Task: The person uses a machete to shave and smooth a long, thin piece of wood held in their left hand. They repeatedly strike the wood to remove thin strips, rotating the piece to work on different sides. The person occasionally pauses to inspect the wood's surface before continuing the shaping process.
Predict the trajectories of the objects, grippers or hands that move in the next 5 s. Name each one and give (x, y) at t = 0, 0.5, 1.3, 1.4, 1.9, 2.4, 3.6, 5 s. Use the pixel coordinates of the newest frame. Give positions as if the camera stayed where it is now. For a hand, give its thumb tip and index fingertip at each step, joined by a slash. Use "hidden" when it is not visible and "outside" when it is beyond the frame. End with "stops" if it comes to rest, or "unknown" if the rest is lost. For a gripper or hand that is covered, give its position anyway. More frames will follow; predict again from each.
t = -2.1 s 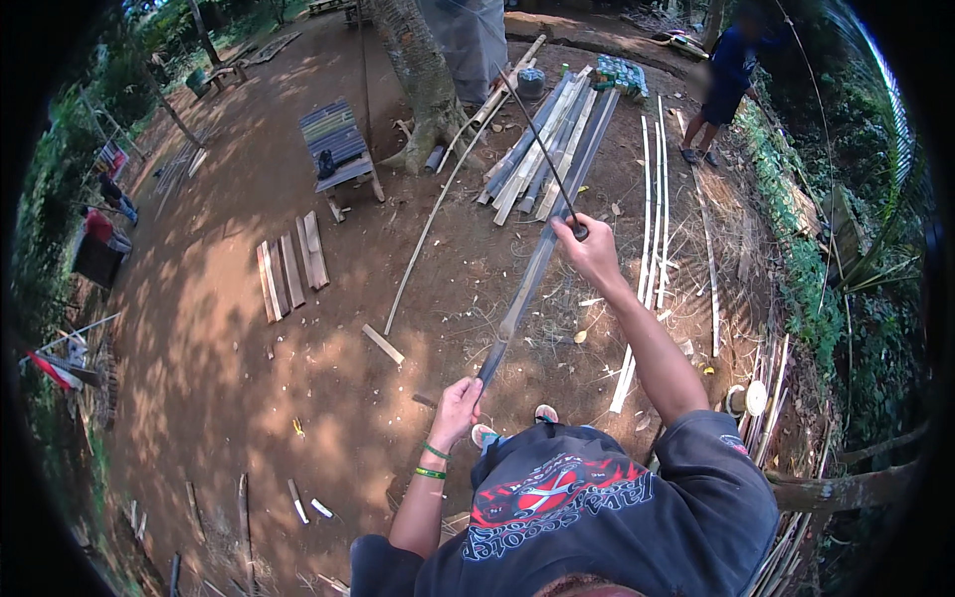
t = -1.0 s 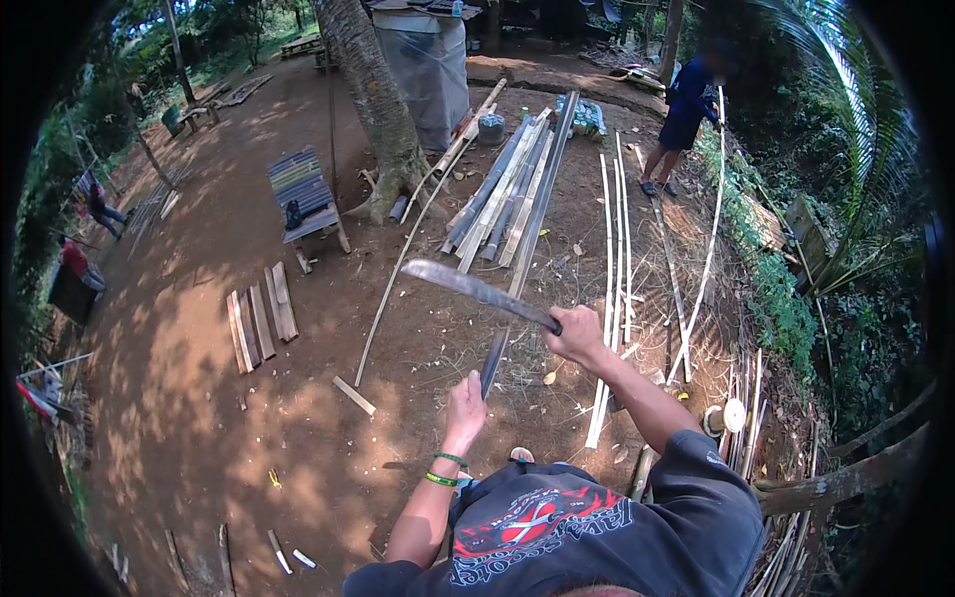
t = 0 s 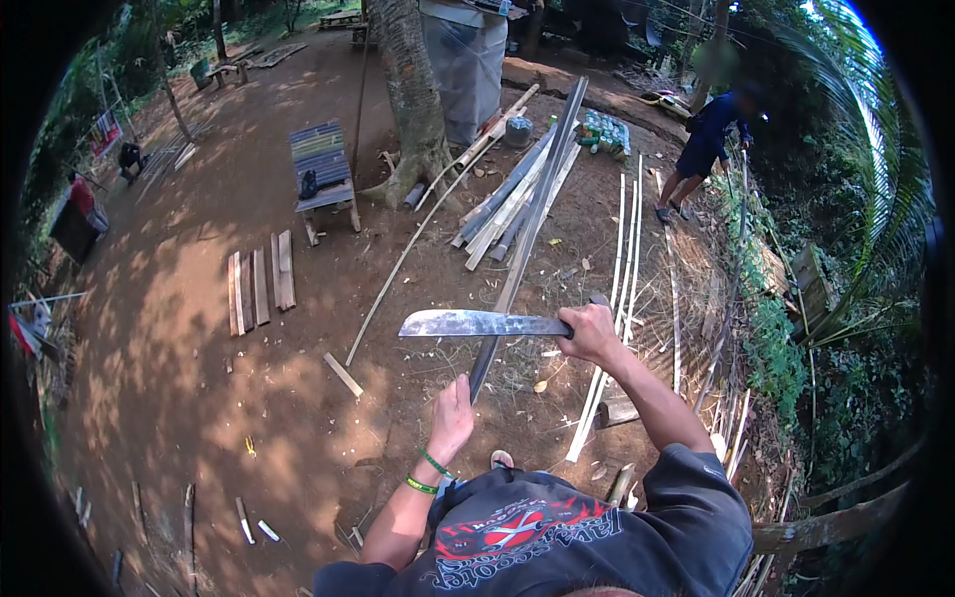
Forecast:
machete: (495, 324) (480, 362) (507, 337) (572, 200) (559, 222) (541, 171) hidden (484, 351)
long bamboo strip, dark on one side: (516, 272) (516, 267) (530, 264) (528, 273) (523, 253) (509, 258) (492, 283) (500, 290)
left hand: (461, 378)/(465, 396) (470, 380)/(474, 403) (473, 385)/(480, 410) (478, 388)/(484, 413) (476, 377)/(480, 401) (481, 398)/(487, 418) (482, 410)/(474, 429) (477, 378)/(480, 400)
right hand: (553, 335)/(565, 333) (550, 346)/(561, 343) (576, 309)/(588, 311) (611, 254)/(621, 259) (603, 230)/(610, 231) (591, 213)/(595, 214) (620, 463)/(626, 472) (528, 346)/(549, 340)

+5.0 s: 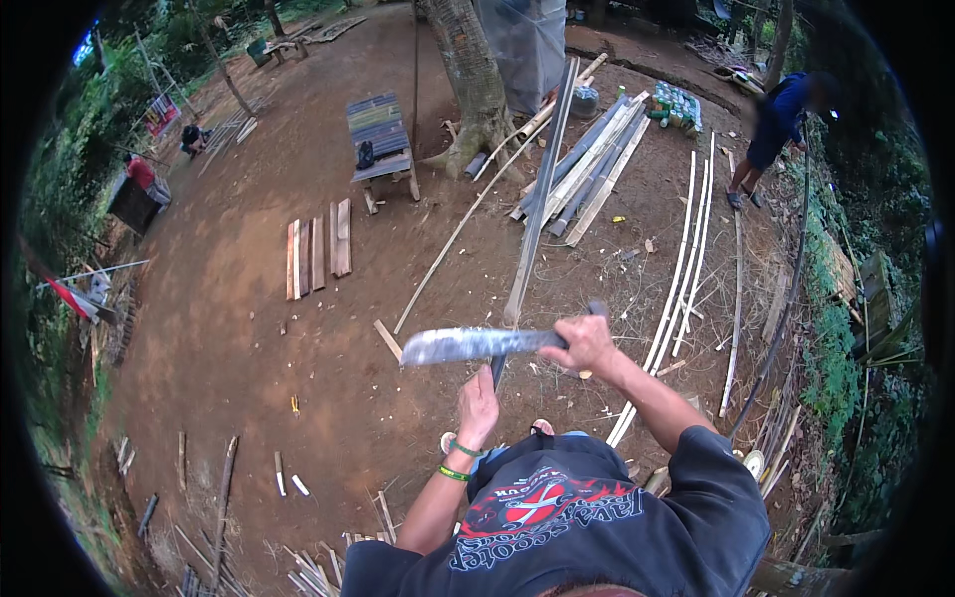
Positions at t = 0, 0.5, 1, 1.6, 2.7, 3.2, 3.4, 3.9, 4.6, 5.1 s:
machete: (497, 342) (515, 272) (601, 129) (654, 52) (418, 319) (416, 333) (418, 273) (423, 306) (559, 97) (449, 327)
long bamboo strip, dark on one side: (522, 276) (530, 254) (557, 254) (528, 259) (427, 288) (430, 294) (428, 293) (442, 275) (489, 299) (452, 284)
left hand: (486, 369)/(490, 391) (485, 369)/(489, 393) (496, 372)/(501, 401) (489, 378)/(499, 398) (416, 363)/(427, 381) (418, 362)/(428, 383) (418, 363)/(427, 382) (425, 390)/(430, 409) (448, 421)/(453, 438) (433, 389)/(444, 406)
right hand: (543, 341)/(572, 336) (563, 294)/(588, 298) (623, 183)/(637, 205) (667, 117)/(666, 143) (451, 337)/(493, 321) (449, 325)/(490, 311) (451, 296)/(494, 288) (462, 299)/(500, 284) (575, 134)/(606, 160) (486, 337)/(522, 330)

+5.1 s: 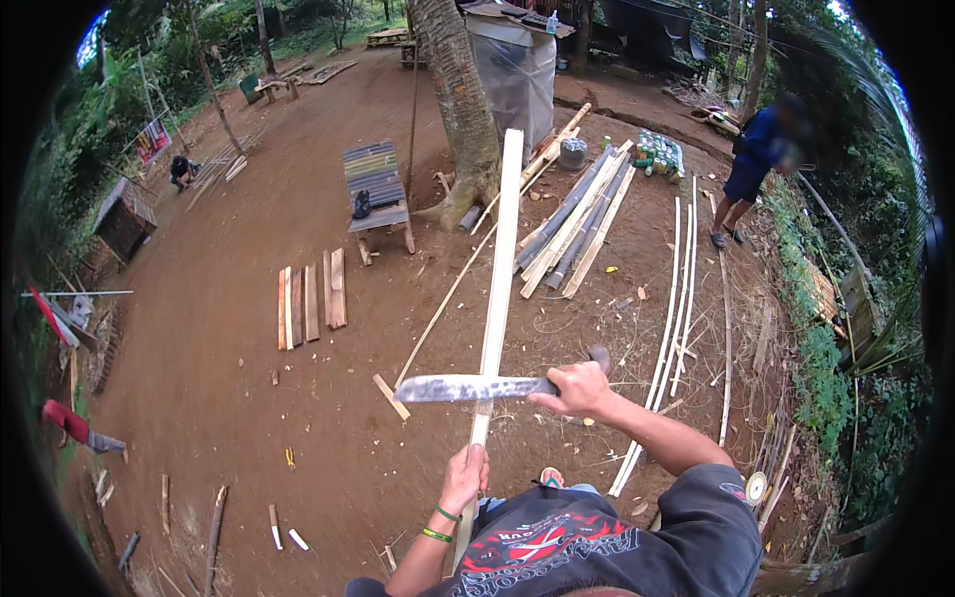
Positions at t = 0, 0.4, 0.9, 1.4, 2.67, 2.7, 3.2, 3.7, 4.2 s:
machete: (495, 387) (525, 270) (560, 193) (558, 196) (480, 323) (489, 292) (471, 379) (483, 377) (471, 340)
long bamboo strip, dark on one side: (492, 343) (502, 350) (517, 357) (520, 368) (484, 362) (486, 362) (478, 346) (475, 350) (467, 362)
left hand: (478, 447)/(487, 462) (484, 462)/(489, 477) (494, 478)/(497, 495) (496, 489)/(500, 505) (480, 444)/(486, 462) (480, 449)/(486, 466) (471, 461)/(476, 475) (470, 471)/(473, 484) (463, 468)/(468, 483)
right hand: (535, 395)/(565, 385) (566, 294)/(595, 291) (596, 235)/(621, 249) (597, 240)/(620, 255) (529, 353)/(560, 349) (537, 335)/(566, 337) (523, 396)/(557, 376) (530, 378)/(563, 357) (525, 363)/(562, 349)

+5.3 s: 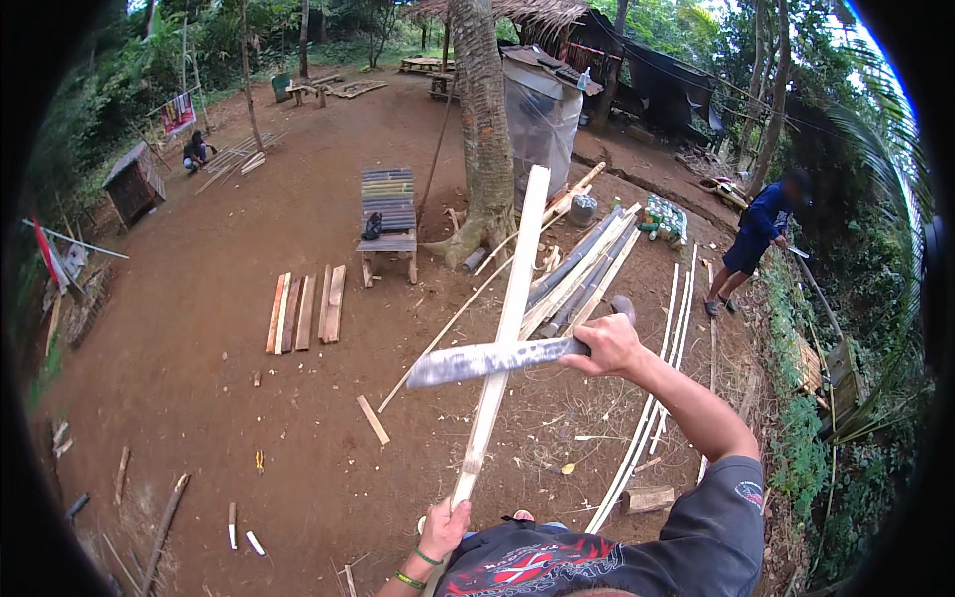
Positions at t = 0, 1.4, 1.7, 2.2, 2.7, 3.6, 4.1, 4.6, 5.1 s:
machete: (509, 355) (467, 460) (517, 324) (586, 198) (453, 450) (482, 435) (473, 428) (502, 369) (573, 212)
long bamboo strip, dark on one side: (495, 381) (488, 372) (484, 392) (497, 386) (479, 394) (490, 388) (486, 385) (484, 392) (481, 393)
left hand: (469, 501)/(467, 512) (460, 473)/(464, 479) (456, 482)/(454, 499) (463, 487)/(465, 505) (450, 474)/(459, 502) (459, 483)/(463, 511) (454, 479)/(464, 507) (454, 483)/(463, 510) (460, 487)/(458, 510)
right hand: (567, 348)/(594, 338) (511, 465)/(540, 452) (554, 361)/(581, 364) (615, 250)/(629, 270) (501, 454)/(531, 441) (532, 418)/(561, 405) (523, 422)/(549, 407) (555, 355)/(582, 350) (571, 270)/(569, 287)

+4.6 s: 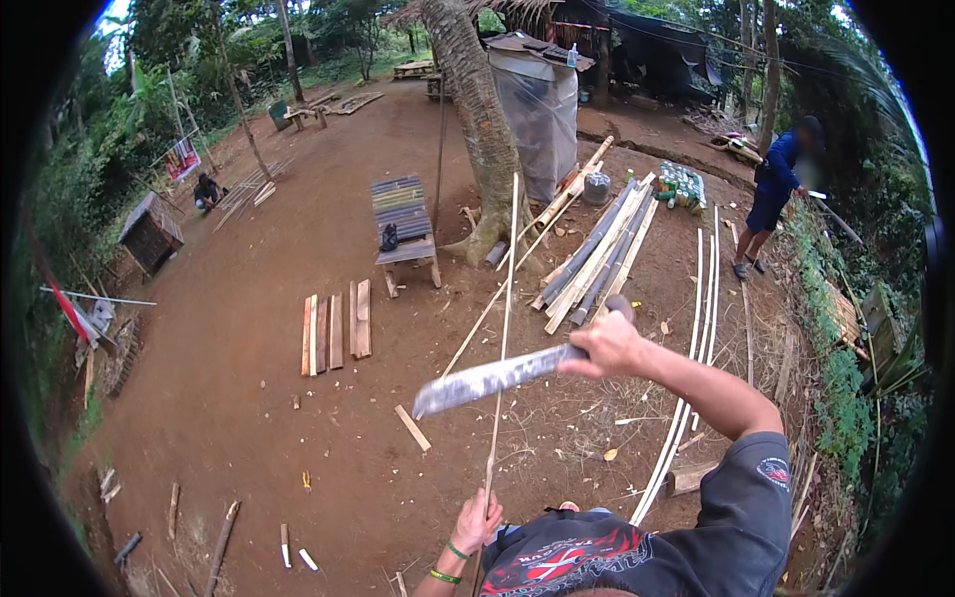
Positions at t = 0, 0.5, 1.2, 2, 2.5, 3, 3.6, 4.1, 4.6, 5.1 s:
machete: (512, 372) (562, 200) (544, 245) (589, 246) (618, 237) (692, 233) (684, 293) (656, 264) (488, 407) (493, 417)
long bamboo strip, dark on one side: (500, 396) (497, 397) (513, 455) (534, 483) (559, 447) (620, 397) (634, 344) (580, 361) (561, 329) (563, 299)
left hand: (477, 489)/(490, 515) (485, 492)/(484, 515) (444, 503)/(428, 498) outside (471, 589)/outside (522, 544)/(506, 559) (551, 473)/(547, 487) (461, 500)/(473, 501) (469, 472)/(465, 493) (474, 475)/(474, 502)
right hand: (562, 352)/(593, 342) (569, 261)/(571, 279) (532, 320)/(541, 329) (559, 320)/(564, 327) (596, 287)/(603, 294) (669, 250)/(672, 259) (659, 339)/(650, 339) (612, 316)/(614, 320) (544, 434)/(556, 437) (572, 415)/(577, 416)

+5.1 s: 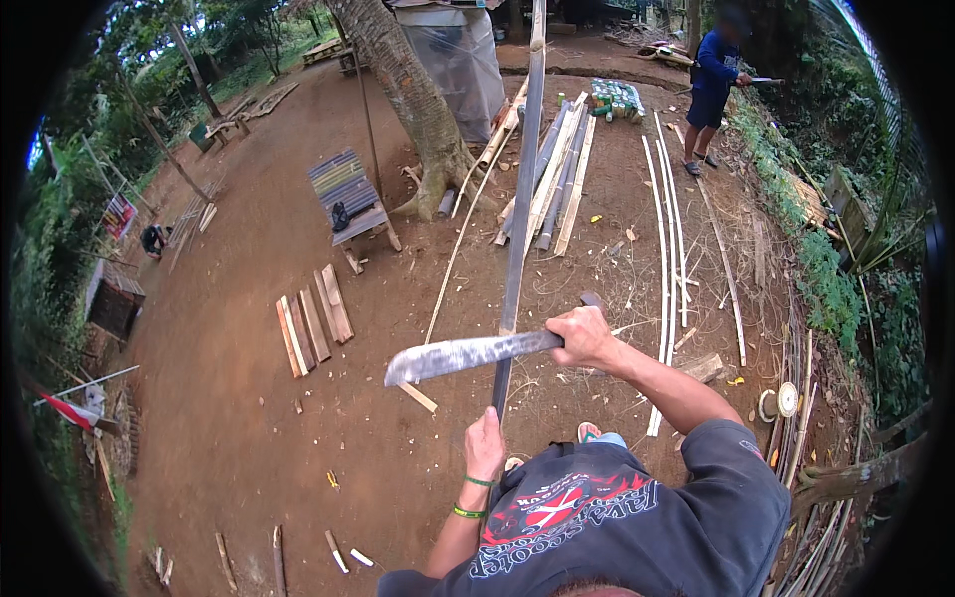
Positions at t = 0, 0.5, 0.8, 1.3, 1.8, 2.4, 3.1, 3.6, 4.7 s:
machete: (486, 349) (514, 325) (517, 319) (531, 282) (515, 301) (526, 189) (604, 96) (543, 170) (481, 411)
long bamboo strip, dark on one side: (522, 216) (530, 218) (528, 225) (531, 231) (490, 235) (512, 257) (506, 255) (532, 264) (503, 287)
left hand: (486, 412)/(495, 441) (492, 436)/(497, 460) (501, 445)/(507, 472) (499, 470)/(504, 498) (500, 477)/(510, 503) (504, 492)/(512, 516) (492, 505)/(499, 525) (505, 490)/(504, 506) (510, 416)/(508, 429)
right hand: (563, 326)/(568, 326) (584, 312)/(587, 306) (590, 294)/(596, 292) (603, 283)/(607, 286) (591, 300)/(597, 299) (593, 234)/(600, 241) (623, 161)/(625, 173) (531, 228)/(540, 240) (544, 406)/(550, 400)

